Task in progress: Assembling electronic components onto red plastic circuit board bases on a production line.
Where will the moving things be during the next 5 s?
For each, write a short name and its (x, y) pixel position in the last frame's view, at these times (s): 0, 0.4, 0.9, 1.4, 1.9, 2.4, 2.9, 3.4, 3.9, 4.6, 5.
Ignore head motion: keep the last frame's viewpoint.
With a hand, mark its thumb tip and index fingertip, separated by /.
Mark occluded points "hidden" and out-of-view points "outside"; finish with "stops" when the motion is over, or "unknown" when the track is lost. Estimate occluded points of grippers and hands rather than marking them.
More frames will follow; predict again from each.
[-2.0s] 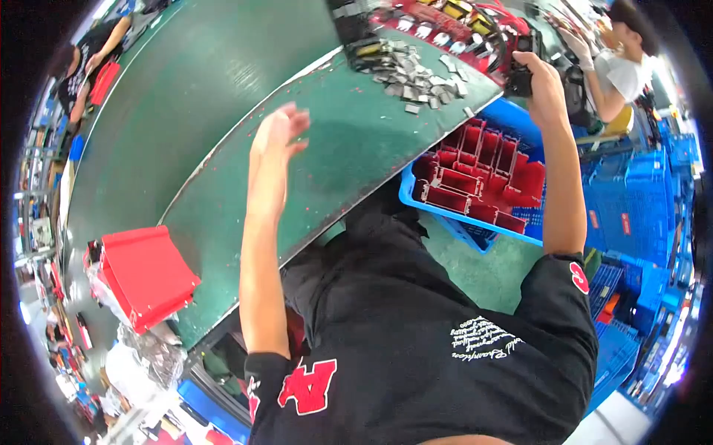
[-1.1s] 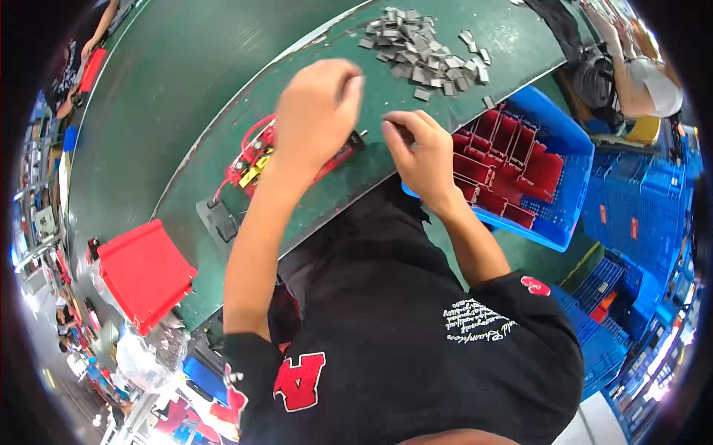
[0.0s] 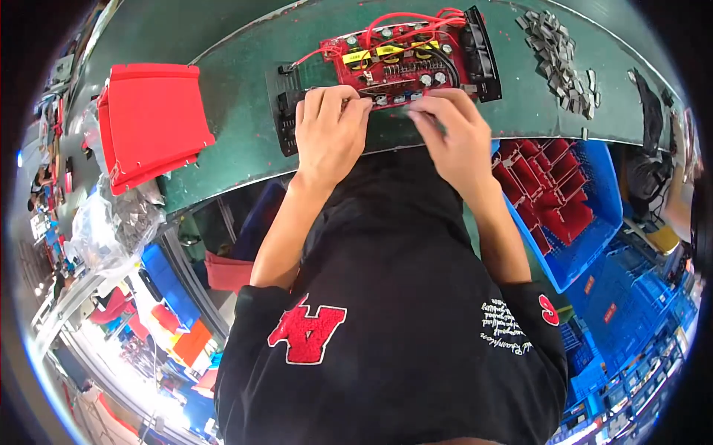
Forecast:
red circuit board with black end panels: (396, 62) (398, 65) (396, 65) (401, 61) (406, 61) (406, 61) (406, 61) (406, 61) (406, 61) (417, 59) (408, 58)
small gray insulating sleeve: (411, 108) (422, 102) (435, 96) hidden hidden hidden hidden hidden hidden hidden hidden
small gray insulating sleeve: hidden hidden hidden hidden hidden hidden (587, 100) (596, 112) (600, 111) (531, 98) (477, 95)
left hand: (367, 110)/(369, 102) (361, 110)/(354, 103) (373, 102)/(338, 64) (372, 100)/(342, 41) (539, 74)/(540, 63) (504, 101)/(513, 89) (453, 135)/(467, 122) (391, 118)/(395, 108) (389, 101)/(389, 92) (405, 107)/(398, 64) (416, 91)/(396, 54)
right hand: (420, 115)/(420, 104) (395, 105)/(412, 88) (418, 122)/(457, 91) (447, 146)/(482, 125) (520, 161)/(539, 155) (582, 103)/(585, 101) (588, 104)/(592, 100) (600, 111)/(605, 113) (608, 112)/(609, 113) (421, 104)/(423, 86) (504, 102)/(521, 95)

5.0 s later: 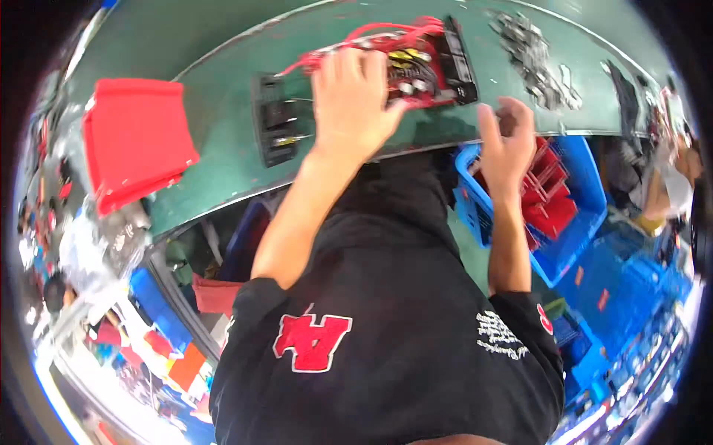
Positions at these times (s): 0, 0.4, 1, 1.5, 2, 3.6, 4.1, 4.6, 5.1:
red circuit board with black end panels: (396, 69) (393, 77) (525, 101) (519, 76) (448, 75) (432, 78) (399, 78) (354, 87) (317, 85)
red metal housing: (140, 136) (154, 115) (250, 82) (289, 83) (303, 93) (303, 93) (295, 94) (305, 95) (310, 95)
small gray insulating sleeve: hidden (385, 111) (511, 121) (508, 108) (419, 101) (402, 114) (378, 114) (339, 121) (305, 120)
small gray insulating sleeve: hidden (417, 107) (535, 139) (534, 133) (455, 111) (437, 114) (414, 112) (376, 117) (340, 117)
small gray insulating sleeve: hidden (370, 115) (497, 112) (493, 97) (400, 96) (385, 113) (361, 116) (321, 124) (288, 124)
small gray insulating sleeve: (461, 103) (401, 108) (524, 131) (522, 122) (437, 106) (420, 114) (397, 114) (358, 121) (323, 120)
left hand: (403, 101)/(384, 65) (123, 134)/(109, 146) (315, 88)/(311, 90) (350, 110)/(342, 89) (321, 44)/(337, 51) (278, 85)/(288, 77) (243, 99)/(235, 95) (236, 97)/(240, 98) (187, 109)/(204, 100)
right hand: (487, 107)/(503, 100) (461, 67)/(479, 72) (586, 146)/(582, 142) (581, 135)/(570, 127) (519, 104)/(519, 100) (486, 87)/(484, 89) (471, 69)/(489, 84) (434, 68)/(450, 82) (385, 88)/(434, 25)

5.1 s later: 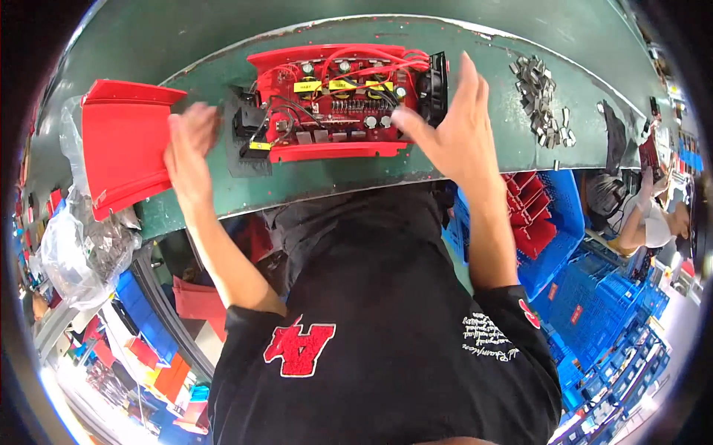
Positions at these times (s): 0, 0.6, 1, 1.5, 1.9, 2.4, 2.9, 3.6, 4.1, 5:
red circuit board with black end panels: (343, 102) (361, 104) (365, 97) (345, 110) (316, 98) outside hidden hidden hidden hidden
red metal housing: (329, 109) (342, 106) (338, 108) (332, 125) (328, 103) outside hidden hidden hidden hidden
bunch of red metal housings: (535, 237) (535, 237) (535, 237) (535, 237) (535, 237) (535, 237) (535, 237) (535, 237) (531, 228) (483, 118)
small gray insulating sleeve: (321, 136) hidden hidden hidden (299, 121) hidden hidden hidden hidden hidden
small gray insulating sleeve: (358, 136) hidden hidden hidden (335, 119) hidden hidden hidden hidden hidden
small gray insulating sleeve: (303, 138) hidden hidden hidden (282, 124) hidden hidden hidden hidden hidden
small gray insulating sleeve: (340, 137) hidden hidden hidden (316, 120) hidden hidden hidden hidden hidden
left hand: (191, 109)/(206, 99) (339, 126)/(335, 40) (348, 131)/(350, 30) (341, 136)/(345, 40) (269, 192)/(266, 208) (279, 162)/(276, 181) (273, 169)/(273, 186) (238, 146)/(234, 152) (238, 142)/(232, 145) (402, 195)/(416, 161)
right hand: (407, 113)/(462, 57) (403, 136)/(401, 46) (395, 102)/(466, 51) (390, 104)/(419, 71) (363, 111)/(346, 117) outside outside (514, 229)/(517, 233) (536, 243)/(534, 245) (553, 163)/(552, 153)

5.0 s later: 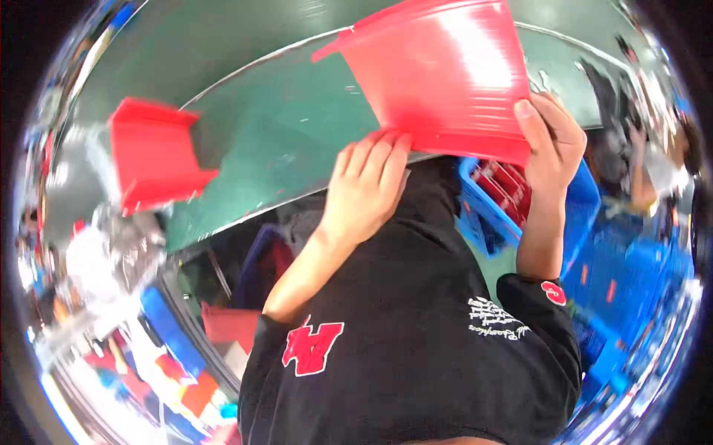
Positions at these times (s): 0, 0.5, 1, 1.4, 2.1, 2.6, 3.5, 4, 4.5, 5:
bunch of red metal housings: (446, 78) (217, 94) (183, 132) (157, 146) (170, 143) (161, 143) (167, 138) (173, 145) stops
left hand: (402, 175)/(406, 137) (281, 156)/(244, 147) (237, 124)/(177, 142) (209, 138)/(152, 164) (205, 149)/(152, 197) (199, 146)/(161, 191) (217, 153)/(174, 186) (232, 162)/(179, 194) (348, 268)/(341, 254) (439, 233)/(426, 219)
right hand: (525, 105)/(523, 99) (230, 54)/(259, 50) (177, 102)/(199, 98) (160, 126)/(188, 116) (277, 164)/(284, 148) (431, 153)/(434, 145) (415, 133)/(425, 130) (411, 118)/(431, 123) (412, 117)/(432, 118) (412, 126)/(428, 128)

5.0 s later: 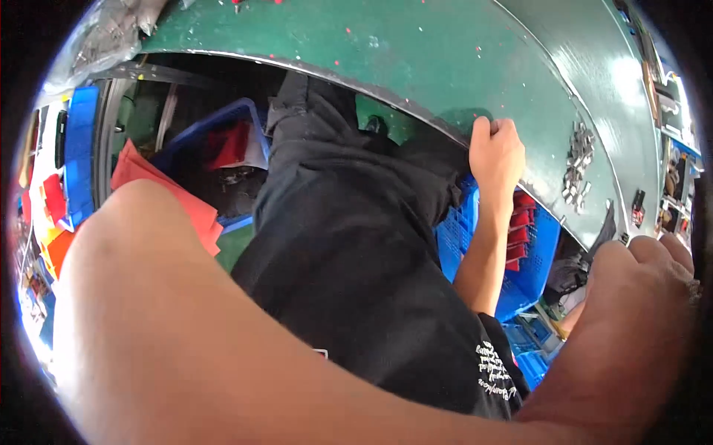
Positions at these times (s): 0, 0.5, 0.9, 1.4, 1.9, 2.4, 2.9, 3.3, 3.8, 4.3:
red circuit board with black end panels: hidden hidden hidden hidden hidden hidden (629, 227) (605, 223) (611, 226) (624, 144)
left hand: (529, 231)/(516, 206) (485, 195)/(476, 193) (300, 86)/(306, 99) (243, 230)/(246, 232) (265, 186)/(271, 193) (281, 156)/(277, 162) (258, 152)/(261, 144) (248, 107)/(249, 113) (369, 72)/(371, 91) outside/(545, 51)
right hand: (493, 118)/(497, 132) (496, 116)/(502, 135) (495, 120)/(500, 137) (503, 112)/(506, 129) (507, 115)/(515, 128) (509, 120)/(515, 135) (492, 125)/(497, 140) (590, 249)/(577, 255) (599, 256)/(590, 256) (626, 207)/(614, 202)

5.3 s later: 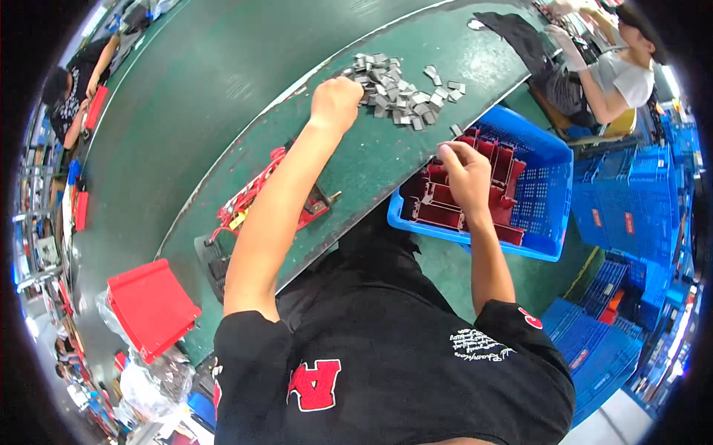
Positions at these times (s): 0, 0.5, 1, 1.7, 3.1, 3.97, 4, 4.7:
small gray insulating sleeve: hidden hidden (255, 262) (265, 249) hidden hidden hidden hidden
small gray insulating sleeve: hidden hidden (453, 124) (285, 244) hidden hidden hidden hidden
small gray insulating sleeve: hidden hidden hidden hidden hidden (262, 214) (257, 225) (281, 236)
small gray insulating sleeve: (457, 130) (457, 130) (457, 130) (457, 130) (457, 130) (464, 126) (463, 124) (365, 227)
left hand: (348, 93)/(347, 95) (323, 83)/(320, 79) (253, 267)/(249, 260) (265, 248)/(246, 233) (377, 124)/(365, 112) (261, 220)/(257, 213) (260, 230)/(256, 224) (279, 239)/(273, 237)
right hand: (443, 145)/(441, 143) (453, 78)/(455, 73) (461, 118)/(453, 106) (298, 242)/(286, 231) (396, 198)/(403, 177) (457, 121)/(465, 118) (457, 120)/(464, 117) (379, 221)/(376, 211)

